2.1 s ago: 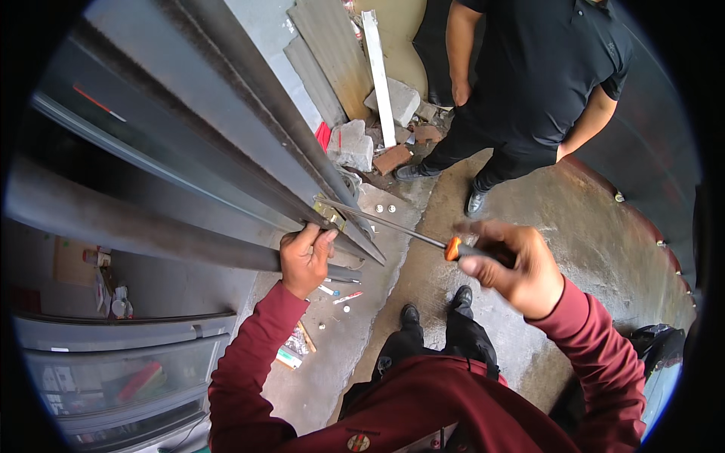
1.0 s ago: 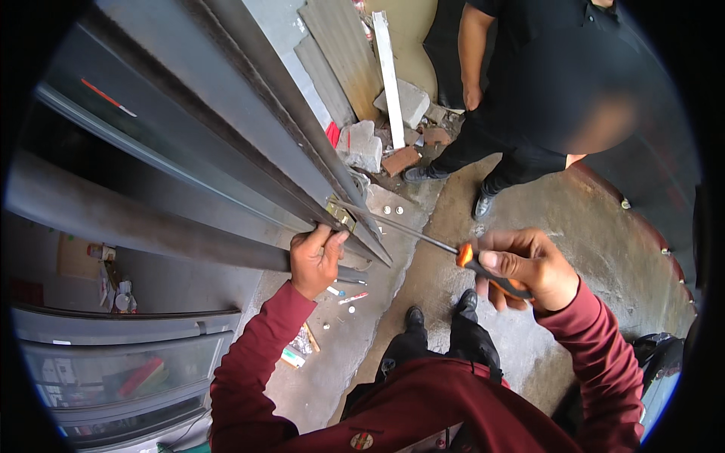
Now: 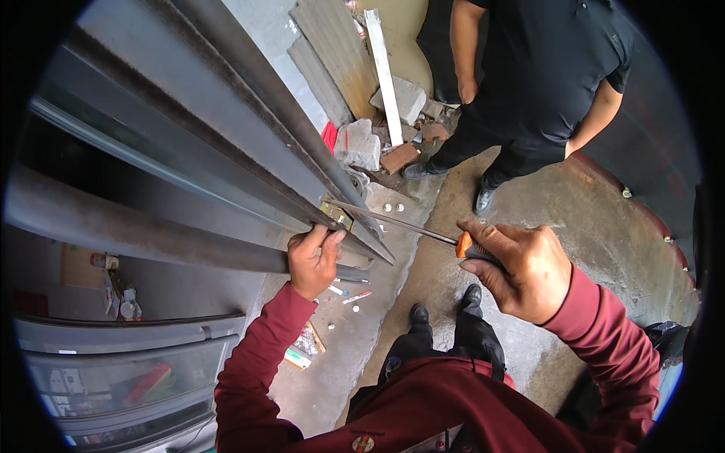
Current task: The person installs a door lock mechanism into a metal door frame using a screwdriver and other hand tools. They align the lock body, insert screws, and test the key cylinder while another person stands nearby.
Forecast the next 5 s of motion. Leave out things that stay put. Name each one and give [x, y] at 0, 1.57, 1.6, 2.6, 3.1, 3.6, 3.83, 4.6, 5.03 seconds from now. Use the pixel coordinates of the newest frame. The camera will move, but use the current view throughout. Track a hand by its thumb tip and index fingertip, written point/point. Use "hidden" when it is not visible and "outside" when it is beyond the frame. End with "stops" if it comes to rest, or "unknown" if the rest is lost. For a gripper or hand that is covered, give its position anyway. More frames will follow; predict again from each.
long screwdriver with orange and black handle: [454, 242] [436, 377] [435, 377] [398, 373] [399, 373] [401, 360] [400, 365] [466, 353] [471, 315]
small silver screw: hidden hidden hidden hidden hidden hidden hidden [442, 373] [439, 332]
left hand: [339, 230]/[339, 236] [340, 321]/[330, 300] [341, 329]/[336, 311] [324, 325]/[324, 325] [332, 308]/[330, 306] [367, 345]/[368, 342] [387, 378]/[386, 375] [440, 374]/[437, 370] [414, 329]/[407, 311]
right hand: [463, 262]/[465, 234] [437, 386]/[437, 383] [435, 385]/[435, 382] [391, 382]/[394, 384] [391, 380]/[393, 381] [391, 366]/[391, 370] [389, 372]/[388, 377] [448, 370]/[444, 373] [446, 333]/[443, 335]

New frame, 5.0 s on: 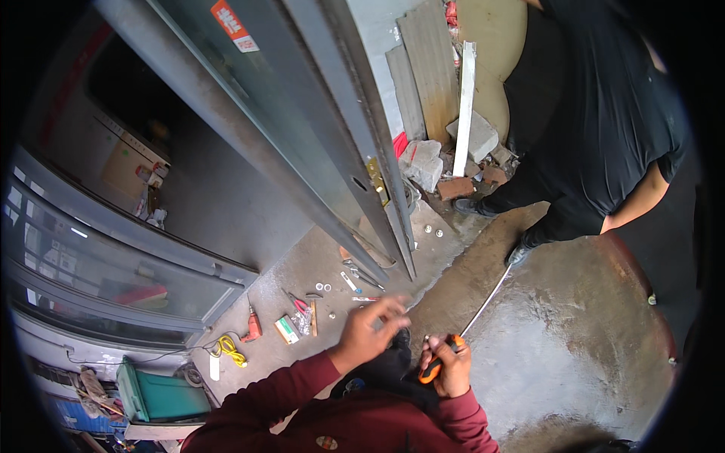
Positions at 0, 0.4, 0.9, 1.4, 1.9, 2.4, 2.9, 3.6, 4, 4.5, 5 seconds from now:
long screwdriver with orange and black handle: [462, 334] [457, 306] [440, 283] [410, 245] [410, 231] [401, 211] [401, 211] [403, 213] [402, 211] [401, 219] [392, 216]
small silver screw: [427, 337] [422, 304] [406, 283] [385, 241] [386, 223] [382, 206] [382, 207] [381, 208] [381, 209] [384, 209] hidden
left hand: [405, 321]/[406, 301] [373, 232]/[357, 194] [359, 216]/[355, 191] [356, 189]/[362, 186] [358, 187]/[363, 183] [357, 186]/[361, 180] [361, 187]/[363, 198] [361, 189]/[367, 187] [359, 190]/[366, 195] stops
right hand: [433, 341]/[429, 342] [428, 307]/[425, 309] [415, 285]/[409, 288] [391, 245]/[385, 246] [392, 227]/[387, 226] [387, 211]/[386, 212] [387, 211]/[387, 211] [386, 211]/[384, 213] [385, 213]/[386, 215] [385, 217]/[391, 216] [385, 214]/[393, 219]

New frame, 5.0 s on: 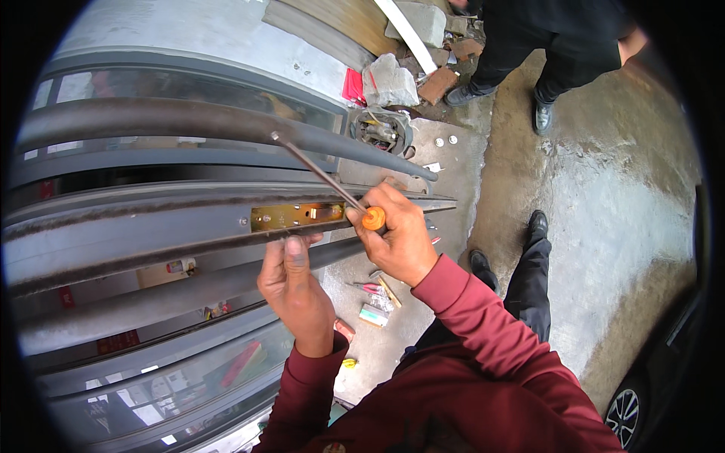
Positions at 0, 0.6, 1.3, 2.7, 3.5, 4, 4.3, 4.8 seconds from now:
long screwdriver with orange and black handle: [364, 211] [378, 200] [377, 200] [458, 263] [459, 258] [470, 237] [469, 234] [466, 232]
left hand: [290, 242]/[307, 229] [295, 239]/[312, 232] [296, 240]/[311, 227] [325, 230]/[294, 212] [327, 233]/[289, 211] [328, 233]/[299, 214] stops
right hand: [355, 215]/[367, 214] [353, 215]/[368, 215] [356, 211]/[370, 213] [491, 294]/[498, 272] [495, 290]/[499, 265] [531, 258]/[539, 203] [542, 246]/[527, 214] [533, 223]/[516, 216]

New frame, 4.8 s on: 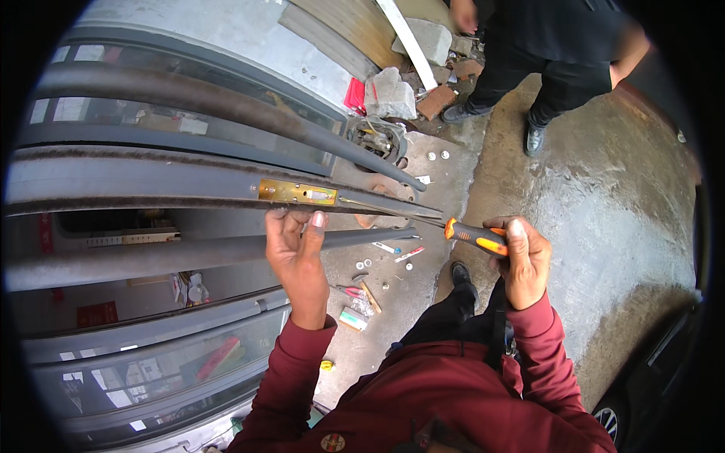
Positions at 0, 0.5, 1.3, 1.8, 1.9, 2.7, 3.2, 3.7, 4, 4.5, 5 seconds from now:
long screwdriver with orange and black handle: [444, 226] [444, 220] [445, 218] [444, 221] [445, 218] [437, 219] [443, 218] [447, 215] [455, 210] [468, 191] [466, 204]
left hand: [321, 215]/[301, 199] [320, 213]/[301, 200] [320, 213]/[301, 199] [319, 215]/[302, 200] [319, 215]/[302, 200] [317, 215]/[303, 207] [320, 214]/[306, 205] [326, 215]/[315, 212] [337, 204]/[323, 198] [346, 196]/[327, 187] [341, 199]/[322, 191]
right hand: [505, 221]/[491, 216] [512, 223]/[506, 201] [506, 232]/[510, 196] [501, 228]/[500, 207] [504, 234]/[502, 210] [482, 230]/[492, 205] [502, 229]/[510, 196] [501, 224]/[499, 203] [527, 198]/[504, 198] [526, 199]/[523, 172] [498, 227]/[497, 205]

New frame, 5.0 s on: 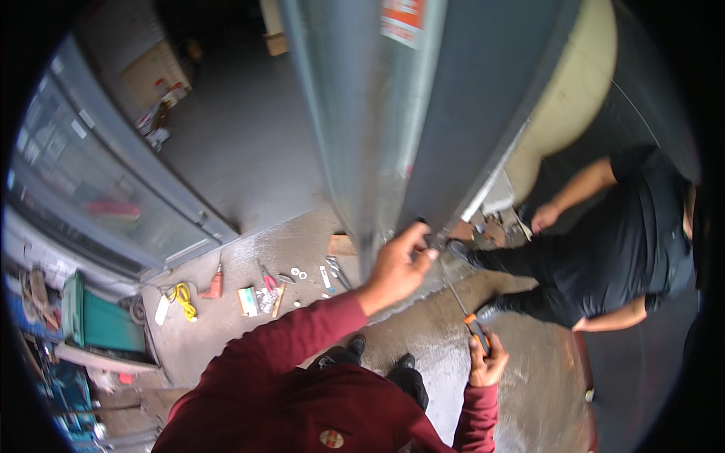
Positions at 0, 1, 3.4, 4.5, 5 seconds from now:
long screwdriver with orange and black handle: [467, 315] [451, 312] [472, 314] [482, 309] [481, 310]
left hand: [436, 252]/[430, 236] [413, 246]/[414, 229] [423, 234]/[426, 233] [430, 234]/[433, 223] [434, 236]/[434, 223]
right hand: [475, 340]/[480, 329] [455, 341]/[461, 313] [474, 347]/[486, 312] [485, 336]/[495, 301] [487, 337]/[487, 307]

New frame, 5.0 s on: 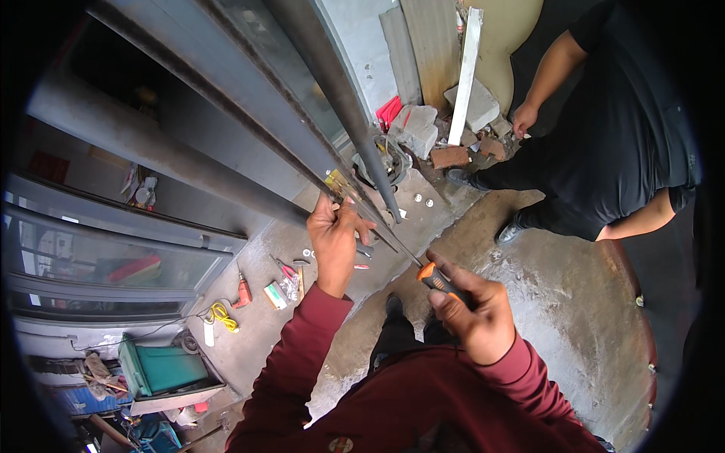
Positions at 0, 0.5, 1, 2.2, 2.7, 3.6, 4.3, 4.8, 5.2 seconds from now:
long screwdriver with orange and black handle: [421, 266] [419, 265] [418, 277] [412, 273] [422, 271] [422, 290] [397, 280] [397, 281] [404, 277]
left hand: [354, 194]/[355, 178] [354, 195]/[354, 178] [352, 203]/[351, 184] [355, 202]/[355, 185] [358, 203]/[355, 185] [344, 209]/[338, 186] [337, 205]/[320, 210] [340, 204]/[331, 203] [342, 203]/[335, 201]
right hand: [435, 298]/[432, 259] [430, 296]/[427, 262] [433, 309]/[432, 266] [427, 301]/[425, 263] [438, 303]/[432, 253] [433, 317]/[439, 283] [402, 309]/[411, 285] [400, 309]/[411, 285] [413, 297]/[410, 283]

